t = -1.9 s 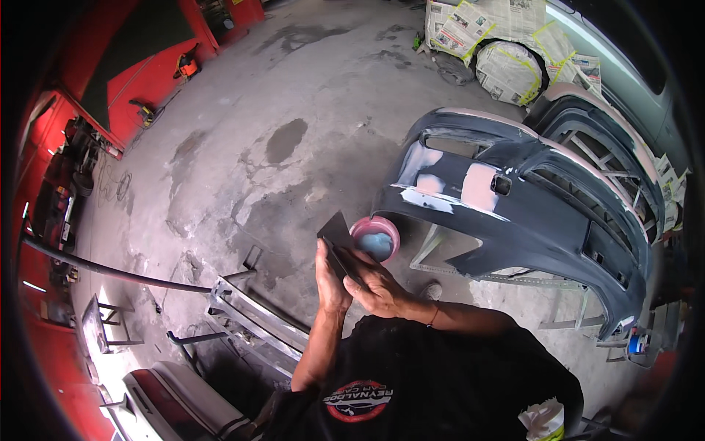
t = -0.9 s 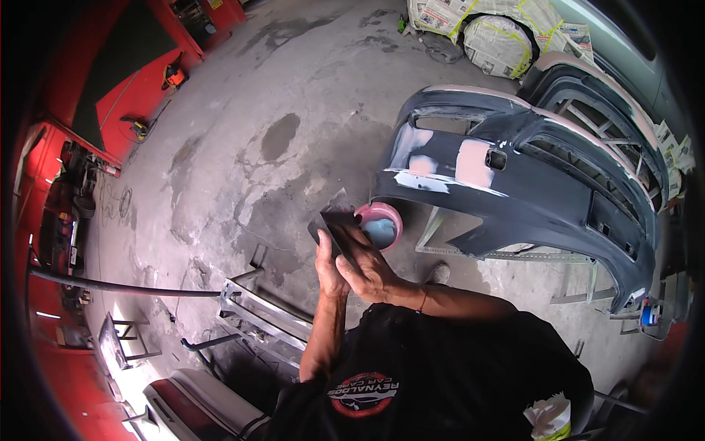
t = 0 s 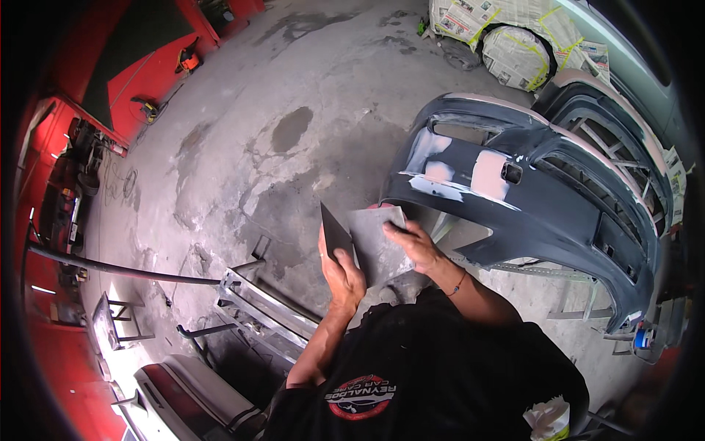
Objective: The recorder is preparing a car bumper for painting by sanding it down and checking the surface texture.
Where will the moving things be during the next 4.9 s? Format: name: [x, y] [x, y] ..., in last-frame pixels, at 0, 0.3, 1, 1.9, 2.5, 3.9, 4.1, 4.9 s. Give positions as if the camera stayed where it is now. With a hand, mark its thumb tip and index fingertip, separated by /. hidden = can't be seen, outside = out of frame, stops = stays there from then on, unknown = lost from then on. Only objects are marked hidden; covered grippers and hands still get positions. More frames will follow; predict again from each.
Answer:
rectangular metal putty spreader: [337, 237] [359, 245] [318, 267] [347, 270] [376, 243] [404, 214] [430, 230] [363, 230]
rectangular metal putty spreader: [380, 243] [382, 257] [384, 243] [386, 252] [406, 238] [429, 228] [416, 204] [382, 236]
left hand: [342, 247]/[339, 235] [360, 262]/[344, 240] [299, 267]/[310, 254] [358, 279]/[356, 258] [379, 267]/[367, 230] [413, 226]/[396, 193] [427, 243]/[414, 211] [354, 237]/[371, 232]
right hand: [382, 228]/[374, 233] [377, 244]/[373, 255] [390, 241]/[381, 228] [424, 212]/[386, 209] [413, 225]/[402, 192] [454, 224]/[411, 191] [444, 201]/[407, 184] [374, 263]/[378, 228]

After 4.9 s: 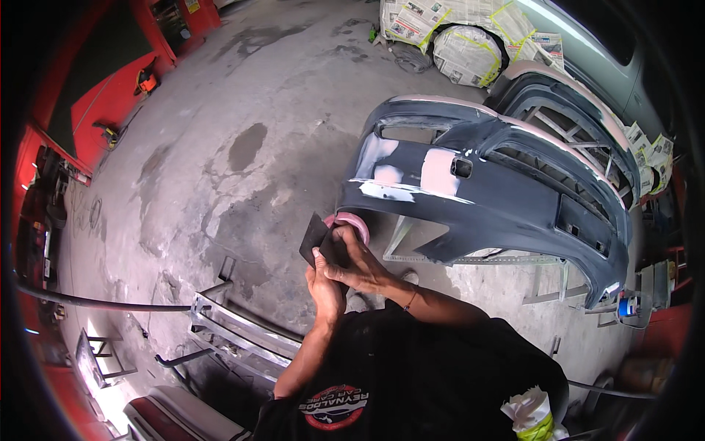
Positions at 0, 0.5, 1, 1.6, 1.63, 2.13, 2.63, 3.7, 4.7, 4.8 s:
rectangular metal putty spreader: [316, 241] [313, 249] [330, 248] [279, 249] [274, 249] [312, 236] [318, 240] [307, 224] [312, 245] [321, 260]
rectangular metal putty spreader: [334, 246] [335, 266] [350, 256] [362, 236] [369, 235] [311, 288] [307, 293] [314, 233] [330, 243] [340, 235]
left hand: [307, 250]/[325, 243] [306, 252]/[327, 253] [319, 250]/[331, 253] [265, 248]/[262, 243] [265, 250]/[268, 242] [272, 247]/[313, 233] [296, 252]/[324, 232] [314, 263]/[316, 238] [312, 256]/[325, 245] [316, 260]/[327, 255]
right hand: [328, 273]/[331, 238] [329, 277]/[326, 239] [338, 266]/[338, 233] [376, 246]/[379, 234] [378, 249]/[380, 236] [343, 317]/[307, 303] [325, 317]/[295, 285] [304, 242]/[304, 215] [323, 244]/[322, 223] [322, 242]/[321, 224]

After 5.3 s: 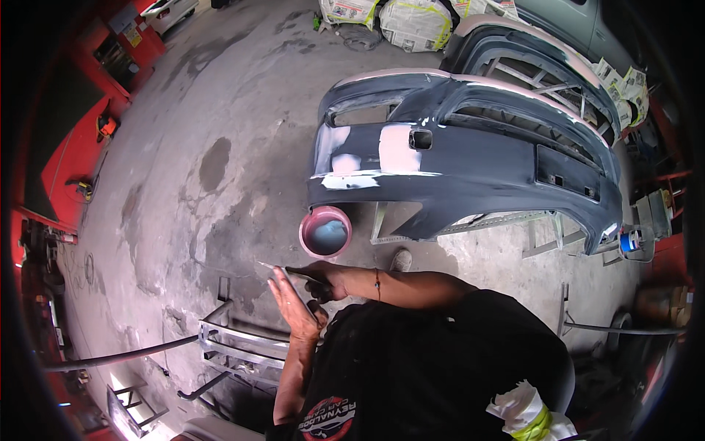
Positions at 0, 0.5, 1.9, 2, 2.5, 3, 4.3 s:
rectangular metal putty spreader: [292, 289] hidden [269, 284] [277, 274] [295, 246] [326, 266] hidden
rectangular metal putty spreader: [308, 278] [350, 270] [309, 244] [284, 257] [296, 215] [307, 216] [328, 239]
left hand: [303, 300]/[276, 281] [311, 338]/[317, 336] [259, 284]/[259, 274] [261, 278]/[263, 262] [298, 255]/[293, 236] [330, 285]/[307, 262] [321, 404]/[320, 402]
right hand: [298, 266]/[300, 283] [336, 253]/[339, 254] [317, 253]/[305, 231] [295, 277]/[282, 250] [298, 231]/[294, 222] [321, 218]/[309, 227] [331, 240]/[317, 225]

